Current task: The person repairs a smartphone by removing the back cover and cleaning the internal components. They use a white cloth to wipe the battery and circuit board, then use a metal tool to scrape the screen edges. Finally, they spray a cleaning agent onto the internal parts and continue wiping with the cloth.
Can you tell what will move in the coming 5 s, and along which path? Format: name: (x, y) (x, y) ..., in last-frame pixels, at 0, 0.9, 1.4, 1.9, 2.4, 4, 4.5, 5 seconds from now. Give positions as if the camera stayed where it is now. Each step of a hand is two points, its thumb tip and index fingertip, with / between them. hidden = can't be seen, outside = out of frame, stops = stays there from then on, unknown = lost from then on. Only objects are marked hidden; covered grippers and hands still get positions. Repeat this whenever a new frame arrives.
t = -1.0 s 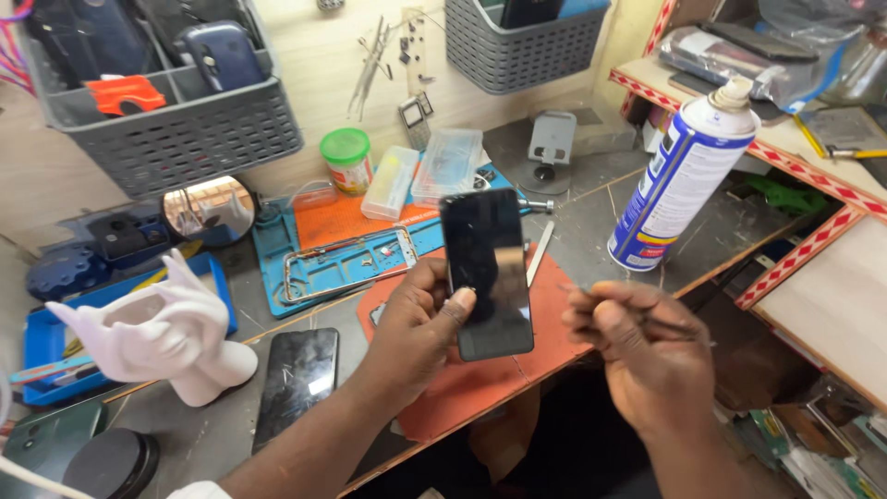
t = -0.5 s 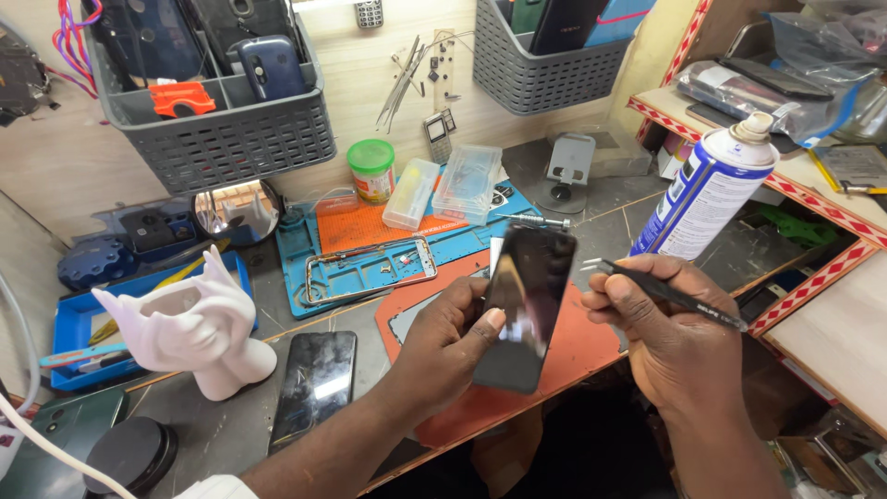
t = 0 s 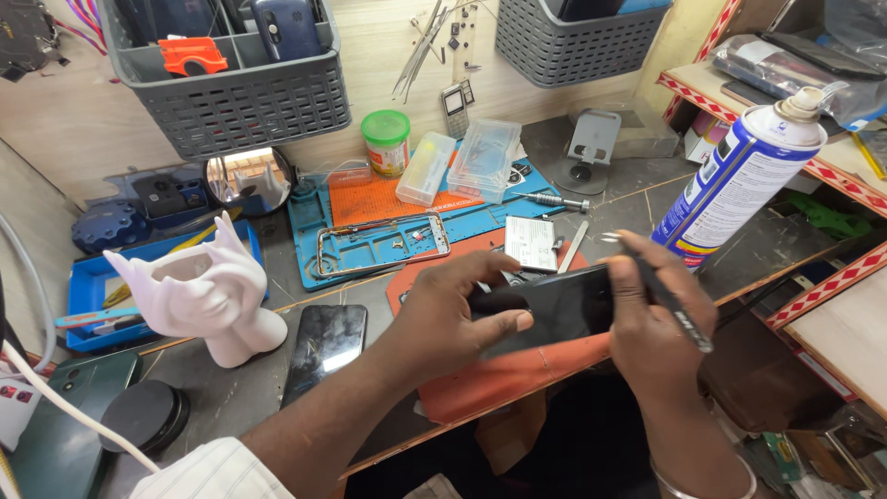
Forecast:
black smartphone screen: (543, 310) (544, 371) (538, 381) (542, 371) (531, 371) hidden hidden hidden
black tweezers: (663, 294) (687, 375) (634, 352) (615, 363) (589, 365) (678, 332) (765, 372) (882, 425)
left hand: (524, 319)/(518, 278) (509, 283)/(516, 302) (525, 294)/(521, 320) (529, 292)/(522, 318) (527, 284)/(509, 324) (734, 288)/(729, 321) unknown
right hand: (616, 260)/(623, 242) (624, 319)/(655, 315) (585, 322)/(601, 314) (579, 325)/(597, 320) (564, 318)/(581, 325) (645, 321)/(638, 311) unknown

